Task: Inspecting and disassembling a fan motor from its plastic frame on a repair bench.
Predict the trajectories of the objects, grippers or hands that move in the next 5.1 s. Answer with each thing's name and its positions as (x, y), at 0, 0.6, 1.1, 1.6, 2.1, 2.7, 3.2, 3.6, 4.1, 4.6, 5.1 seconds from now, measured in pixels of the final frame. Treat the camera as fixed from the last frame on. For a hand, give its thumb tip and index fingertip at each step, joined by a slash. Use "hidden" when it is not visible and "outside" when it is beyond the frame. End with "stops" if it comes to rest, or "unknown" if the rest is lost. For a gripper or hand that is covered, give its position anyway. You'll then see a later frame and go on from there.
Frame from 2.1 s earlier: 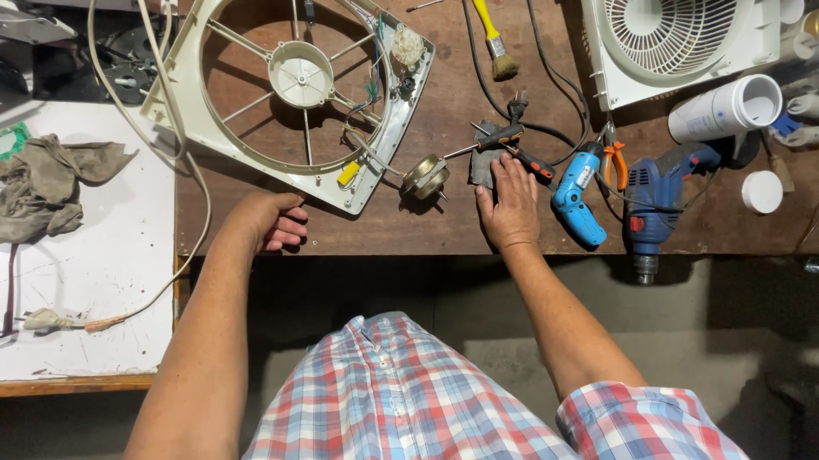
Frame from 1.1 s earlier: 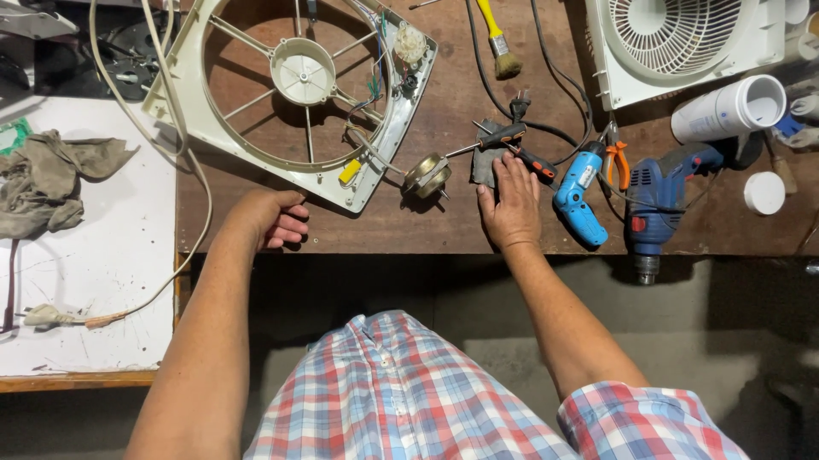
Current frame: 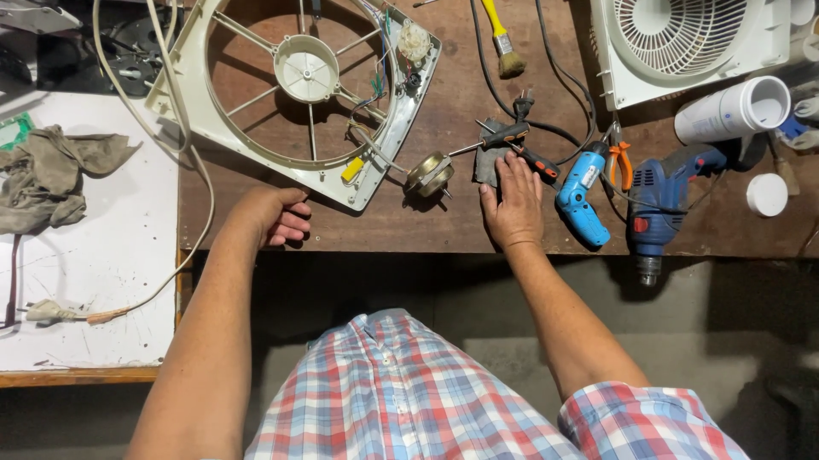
right hand: (480, 187)/(498, 159) (480, 186)/(498, 159) (480, 187)/(498, 159) (481, 185)/(498, 158) (482, 187)/(499, 158) (487, 184)/(498, 161) (447, 196)/(441, 208) (445, 193)/(440, 202) (452, 186)/(442, 201) (442, 195)/(449, 197) (449, 188)/(440, 201)

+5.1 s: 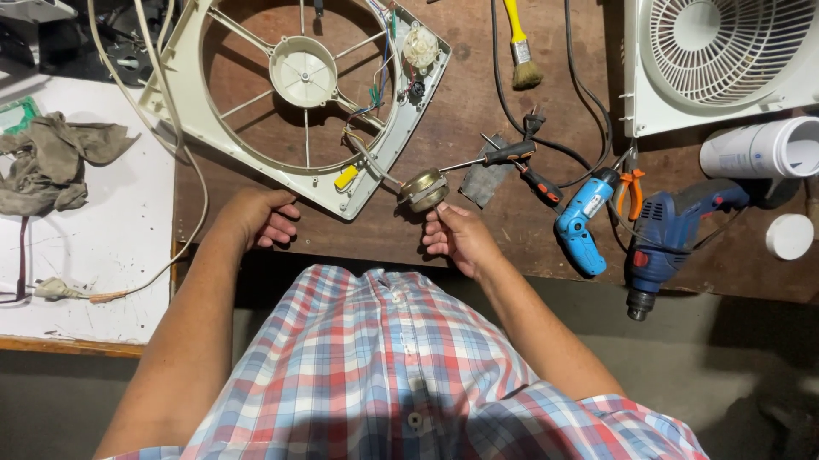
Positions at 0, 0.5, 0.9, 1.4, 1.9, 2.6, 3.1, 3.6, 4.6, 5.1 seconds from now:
right hand: (438, 204)/(428, 216) (447, 198)/(433, 214) (436, 208)/(441, 209) (439, 206)/(438, 211) (443, 203)/(430, 216) (454, 196)/(432, 215) (437, 207)/(440, 207) (437, 206)/(437, 209) (413, 209)/(436, 161) (416, 212)/(447, 158)

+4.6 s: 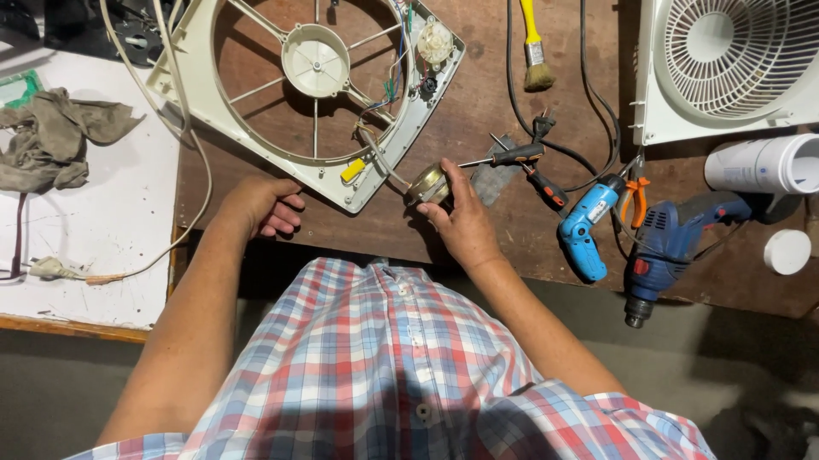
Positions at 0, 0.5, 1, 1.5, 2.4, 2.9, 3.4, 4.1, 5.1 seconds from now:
right hand: (419, 207)/(445, 159) (422, 209)/(456, 157) (422, 211)/(455, 158) (571, 151)/(552, 134) (462, 199)/(460, 201) (451, 199)/(440, 213) (450, 199)/(447, 204) (441, 205)/(448, 205) (440, 208)/(449, 206)

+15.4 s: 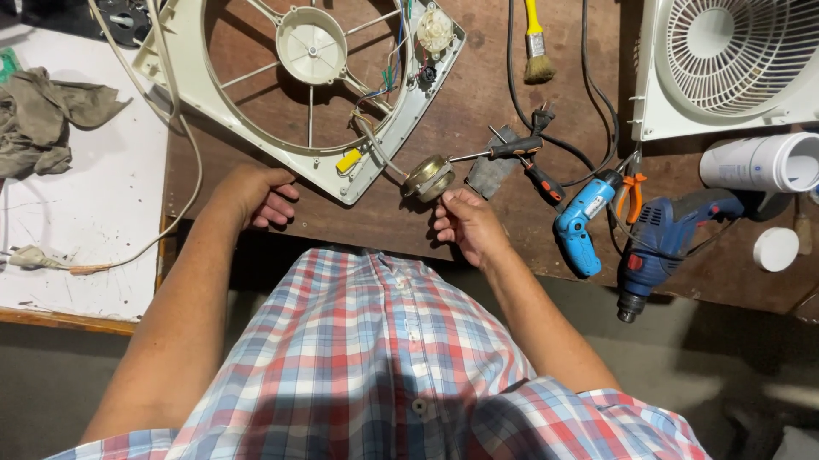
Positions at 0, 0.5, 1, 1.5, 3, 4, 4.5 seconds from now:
left hand: (293, 180)/(296, 195) (293, 179)/(297, 195) (292, 178)/(296, 195) (293, 178)/(296, 195) (292, 180)/(297, 197) (285, 205)/(287, 225) unknown
right hand: (444, 195)/(441, 200) (448, 192)/(437, 203) (441, 198)/(445, 199) (446, 191)/(441, 201) (456, 205)/(456, 201) (499, 194)/(485, 212) (499, 198)/(486, 217)

